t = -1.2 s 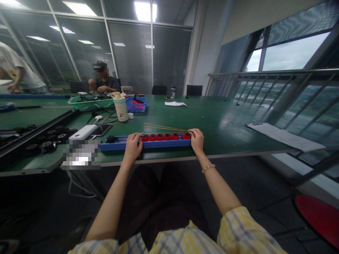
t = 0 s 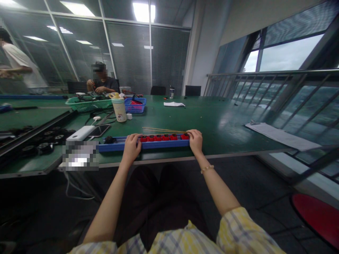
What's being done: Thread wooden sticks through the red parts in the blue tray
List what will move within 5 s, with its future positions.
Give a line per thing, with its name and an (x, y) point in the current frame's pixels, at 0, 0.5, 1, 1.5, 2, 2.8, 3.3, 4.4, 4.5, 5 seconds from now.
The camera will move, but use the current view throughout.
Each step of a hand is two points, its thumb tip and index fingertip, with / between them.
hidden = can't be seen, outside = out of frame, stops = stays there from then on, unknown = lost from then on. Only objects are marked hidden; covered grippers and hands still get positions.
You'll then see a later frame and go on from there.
right hand: (190, 133)/(186, 133) (190, 132)/(186, 132) (190, 133)/(186, 132) (190, 133)/(186, 133) (191, 132)/(188, 130) (189, 134)/(185, 134) (189, 134)/(186, 135) (201, 131)/(197, 131) (202, 131)/(199, 131) (197, 131)/(199, 131)

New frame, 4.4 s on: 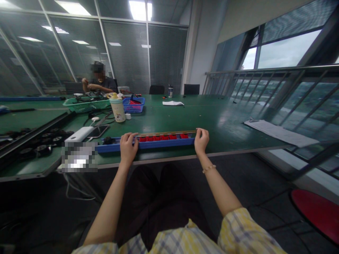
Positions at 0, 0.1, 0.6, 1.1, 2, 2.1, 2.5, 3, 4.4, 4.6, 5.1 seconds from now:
thin wooden stick: (167, 132) (167, 132) (167, 132) (167, 132) (169, 132) (169, 132) (169, 132) (169, 132) (179, 123) (186, 125) (191, 129)
right hand: (200, 130)/(196, 129) (200, 130)/(198, 130) (196, 130)/(197, 130) (197, 130)/(199, 129) (201, 129)/(200, 133) (199, 130)/(200, 133) (198, 131)/(200, 132) (200, 131)/(201, 132) (207, 132)/(207, 131) (211, 133)/(211, 132) (206, 132)/(206, 132)

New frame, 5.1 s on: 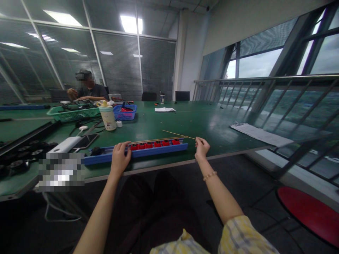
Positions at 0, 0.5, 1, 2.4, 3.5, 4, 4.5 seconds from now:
right hand: (197, 138)/(197, 138) (199, 144)/(199, 145) (201, 141)/(200, 142) (188, 139)/(186, 137) (190, 139)/(188, 137) stops

